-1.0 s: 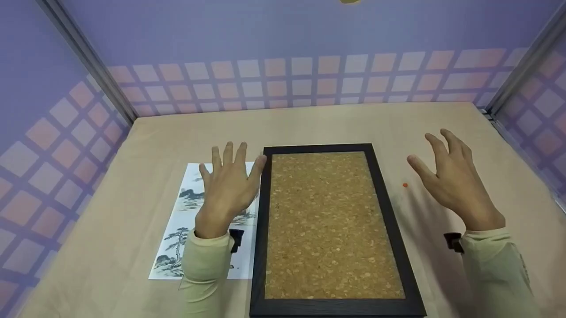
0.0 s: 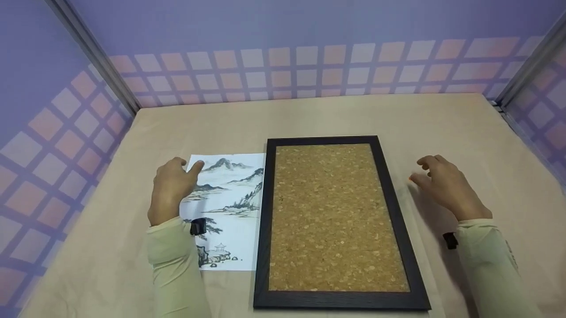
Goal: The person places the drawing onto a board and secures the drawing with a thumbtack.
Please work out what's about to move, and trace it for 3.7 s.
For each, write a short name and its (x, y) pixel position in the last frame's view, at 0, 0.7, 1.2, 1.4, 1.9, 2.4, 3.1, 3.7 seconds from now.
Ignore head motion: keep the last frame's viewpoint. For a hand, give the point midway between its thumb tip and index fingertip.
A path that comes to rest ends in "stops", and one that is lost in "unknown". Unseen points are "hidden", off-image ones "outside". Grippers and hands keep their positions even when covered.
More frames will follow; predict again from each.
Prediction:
ink landscape drawing: (220, 210) (220, 210) (221, 209) (221, 209) (215, 203) (199, 180) (203, 145) (203, 145)
orange thumbtack: hidden (411, 178) (407, 179) hidden hidden hidden hidden (340, 166)
left hand: (191, 160) (190, 188) (189, 191) (188, 190) (172, 181) (150, 161) (152, 142) (151, 142)
right hand: (410, 167) (408, 179) (405, 180) (407, 182) (408, 182) (408, 183) (398, 187) (336, 163)

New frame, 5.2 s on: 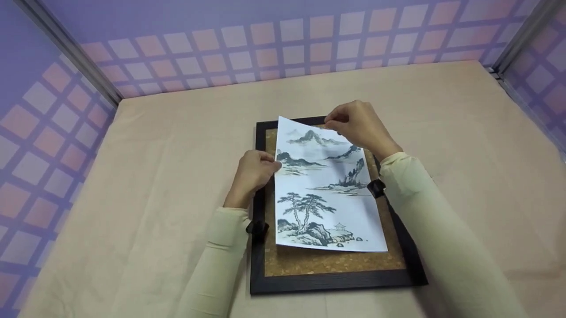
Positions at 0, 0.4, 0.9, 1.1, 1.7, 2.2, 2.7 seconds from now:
orange thumbtack: (325, 120) (318, 129) (314, 139) (313, 139) hidden hidden hidden
left hand: (276, 158) (273, 164) (296, 185) (300, 204) stops
right hand: (323, 121) (315, 127) (311, 133) (312, 133) stops

